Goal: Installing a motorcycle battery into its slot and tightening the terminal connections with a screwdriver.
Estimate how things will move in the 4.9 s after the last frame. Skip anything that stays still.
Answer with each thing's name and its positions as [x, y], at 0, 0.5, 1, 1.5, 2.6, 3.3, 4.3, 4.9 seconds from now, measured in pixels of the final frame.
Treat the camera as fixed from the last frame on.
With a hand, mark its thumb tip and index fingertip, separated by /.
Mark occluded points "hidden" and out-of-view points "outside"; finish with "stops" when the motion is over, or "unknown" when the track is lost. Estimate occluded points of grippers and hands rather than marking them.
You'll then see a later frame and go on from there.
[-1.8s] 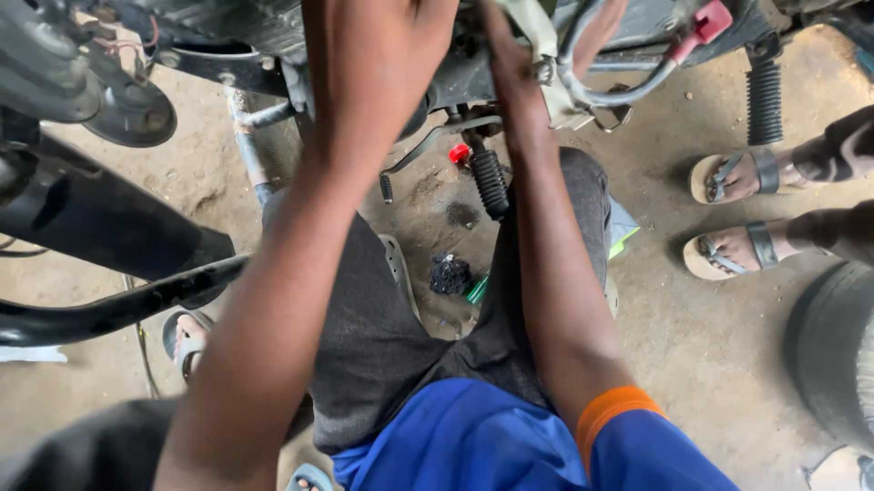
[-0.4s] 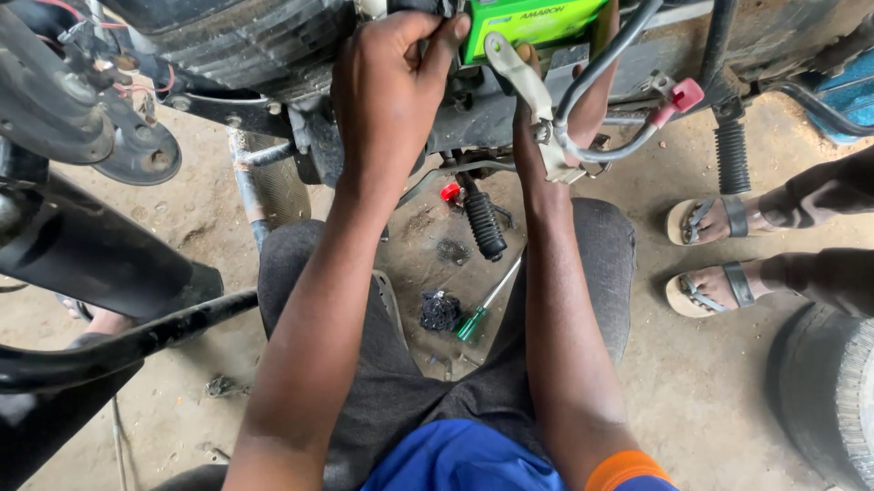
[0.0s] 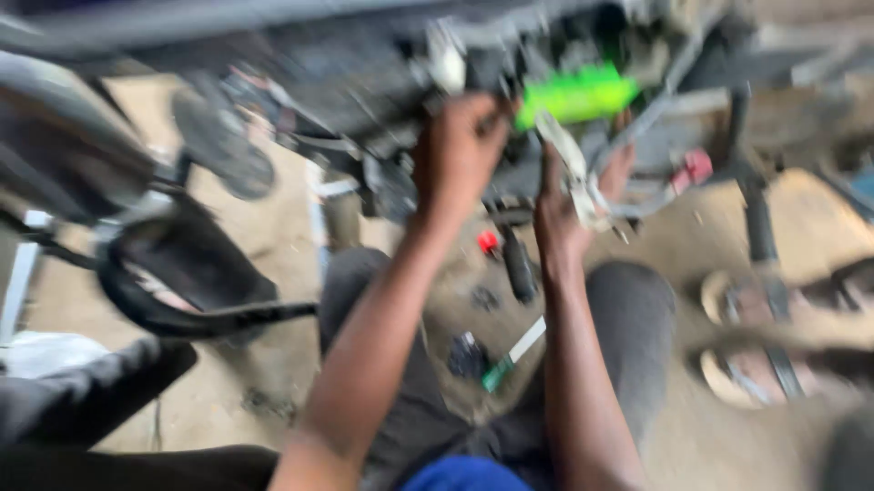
green-handled screwdriver: [513, 356] [513, 356] [513, 356] [534, 344] [599, 358] [565, 377] [543, 346] [530, 337]
small terminal screw: hidden hidden [515, 272] hidden hidden hidden [490, 203] [474, 200]
left hand: [517, 105]/[497, 116] [522, 112]/[492, 123] [508, 266]/[526, 240] [553, 329]/[566, 325] [511, 323]/[511, 326] [518, 333]/[520, 341] [472, 198]/[477, 191] [468, 183]/[485, 196]
right hand: [555, 148]/[619, 121] [518, 174]/[567, 151] [590, 314]/[593, 317] [512, 341]/[527, 327] [584, 342]/[576, 330] [555, 448]/[562, 405] [549, 439]/[566, 395] [555, 440]/[562, 398]

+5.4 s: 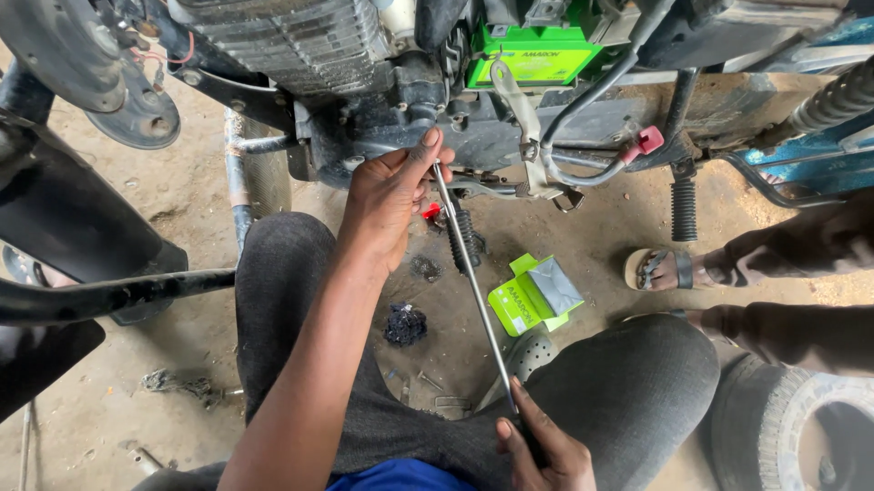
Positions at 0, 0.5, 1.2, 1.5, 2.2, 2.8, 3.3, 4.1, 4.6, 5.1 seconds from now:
green-handled screwdriver: [489, 321] [489, 320] [502, 256] [502, 245] [499, 253] [495, 258] [509, 251] [518, 251] [528, 258] [531, 254]
left hand: [435, 139]/[451, 164] [459, 140]/[474, 157] [480, 85]/[491, 85] [485, 81]/[499, 80] [495, 64]/[515, 66] [489, 66]/[493, 78] [495, 71]/[502, 80] [490, 73]/[502, 85] [491, 73]/[499, 81] [479, 68]/[483, 81]
right hand: [502, 427]/[518, 384] [490, 422]/[508, 380] [489, 365]/[512, 323] [491, 362]/[512, 320] [484, 362]/[496, 316] [486, 363]/[497, 312] [496, 358]/[511, 309] [506, 365]/[528, 321] [517, 366]/[537, 320] [524, 364]/[554, 316]

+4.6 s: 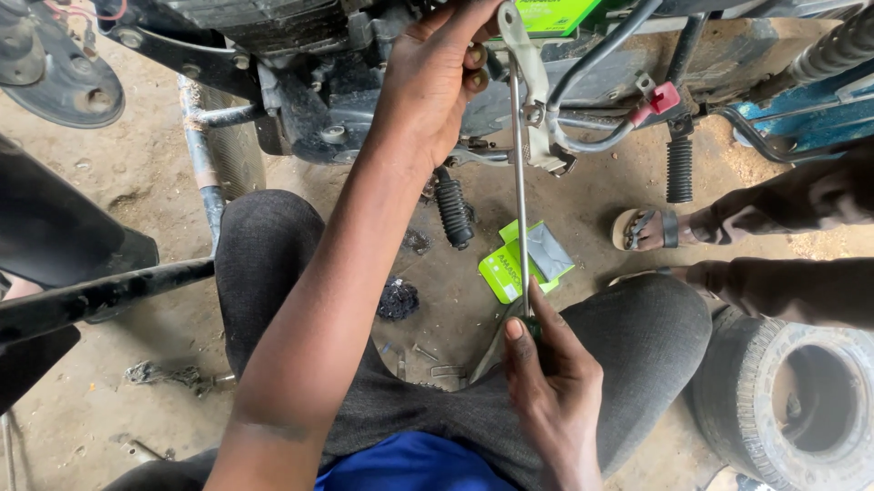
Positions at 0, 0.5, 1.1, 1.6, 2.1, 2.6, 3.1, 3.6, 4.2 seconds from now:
green-handled screwdriver: [522, 218] [527, 214] [534, 221] [559, 259] [567, 254] [568, 259] [577, 254] [579, 250] [589, 253]
left hand: [486, 7]/[493, 18] [472, 0]/[476, 19] [470, 14]/[477, 26] [523, 141]/[519, 172] [569, 200]/[574, 217] [575, 180]/[580, 221] [574, 191]/[591, 208] [569, 197]/[596, 228] [610, 211]/[624, 253]
right hand: [511, 330]/[530, 283] [520, 327]/[550, 278] [535, 331]/[556, 283] [594, 336]/[559, 278] [552, 418]/[603, 359] [566, 434]/[627, 407] [576, 423]/[630, 376] [576, 410]/[626, 379] [618, 385]/[667, 356]

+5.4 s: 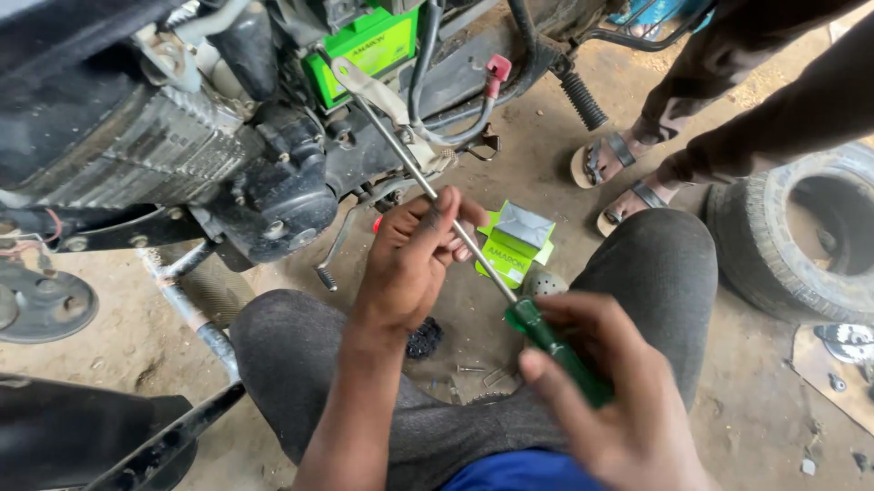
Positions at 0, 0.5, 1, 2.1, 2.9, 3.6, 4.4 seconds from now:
green-handled screwdriver: [471, 245] [469, 245] [475, 240] [470, 219] [471, 223] [474, 218] [553, 241]
left hand: [448, 193]/[483, 217] [450, 199]/[475, 224] [460, 201]/[492, 217] [462, 199]/[507, 212] [461, 195]/[499, 213] [477, 200]/[505, 232] [339, 136]/[369, 143]
right hand: [525, 352]/[543, 302] [537, 350]/[552, 307] [543, 345]/[558, 298] [535, 331]/[534, 284] [541, 309]/[515, 272] [550, 327]/[538, 275] [567, 367]/[562, 336]

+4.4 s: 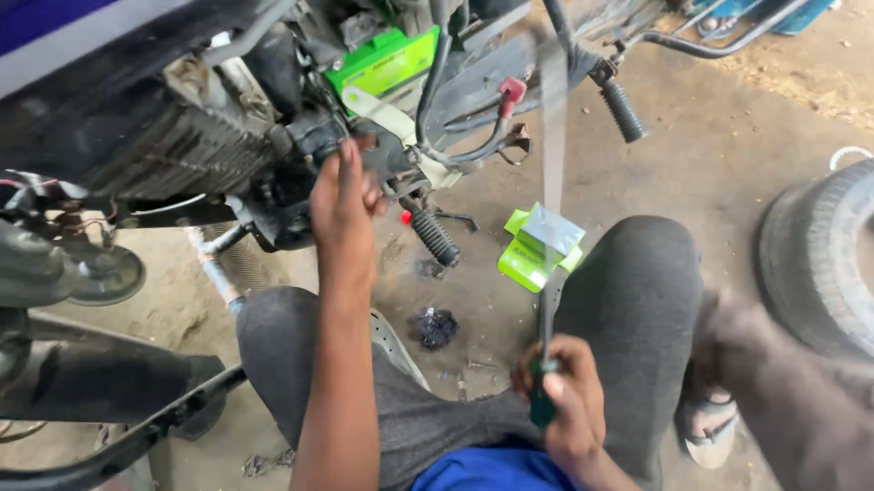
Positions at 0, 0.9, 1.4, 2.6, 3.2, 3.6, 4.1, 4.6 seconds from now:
green-handled screwdriver: [550, 259] [538, 109] [525, 133] [608, 154] [599, 155] [594, 147] [553, 134] [553, 137]
metal battery bracket: [399, 127] [399, 140] [384, 139] [409, 147] [409, 152] [412, 141] [408, 138] [394, 113]
battery cable with red terminal cap: [511, 93] [517, 71] [514, 122] [545, 120] [565, 118] [555, 125] [531, 122] [522, 129]
left hand: [347, 146]/[378, 150] [391, 151]/[377, 121] [388, 131]/[361, 130] [402, 120]/[399, 147] [420, 172]/[404, 122] [395, 140]/[409, 120] [433, 150]/[393, 130] [437, 130]/[391, 104]
right hand: [546, 384]/[547, 353] [492, 112]/[501, 87] [466, 150]/[497, 123] [497, 175]/[523, 163] [514, 173]/[538, 162] [513, 174]/[538, 153] [490, 140]/[506, 130] [504, 135]/[511, 126]

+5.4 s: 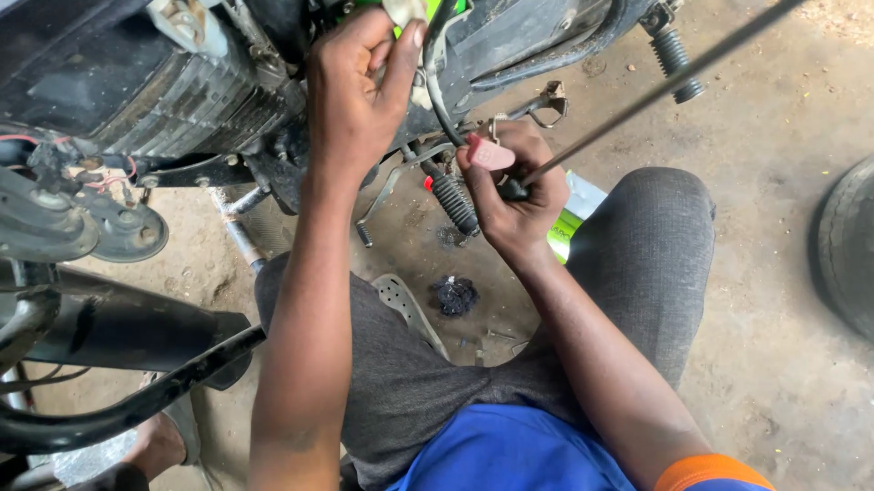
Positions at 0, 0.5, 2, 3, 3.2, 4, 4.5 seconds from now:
green-handled screwdriver: [608, 125] [527, 99] [505, 95] [556, 92] [546, 49] outside outside
metal battery bracket: [414, 41] [440, 40] [473, 31] [449, 58] [445, 63] outside outside
battery cable with red terminal cap: [489, 154] [480, 146] [466, 143] [509, 85] [489, 41] hidden hidden
left hand: [414, 30]/[412, 45] [421, 39]/[419, 59] [413, 35]/[415, 42] [385, 16]/[374, 69] [387, 11]/[383, 54] [475, 46]/[460, 9] [490, 88]/[486, 66]
right hand: [465, 154]/[485, 142] [461, 129]/[478, 126] [449, 133]/[460, 126] [498, 81]/[524, 60] [499, 42]/[522, 17] [471, 36]/[495, 26] [493, 74]/[509, 68]

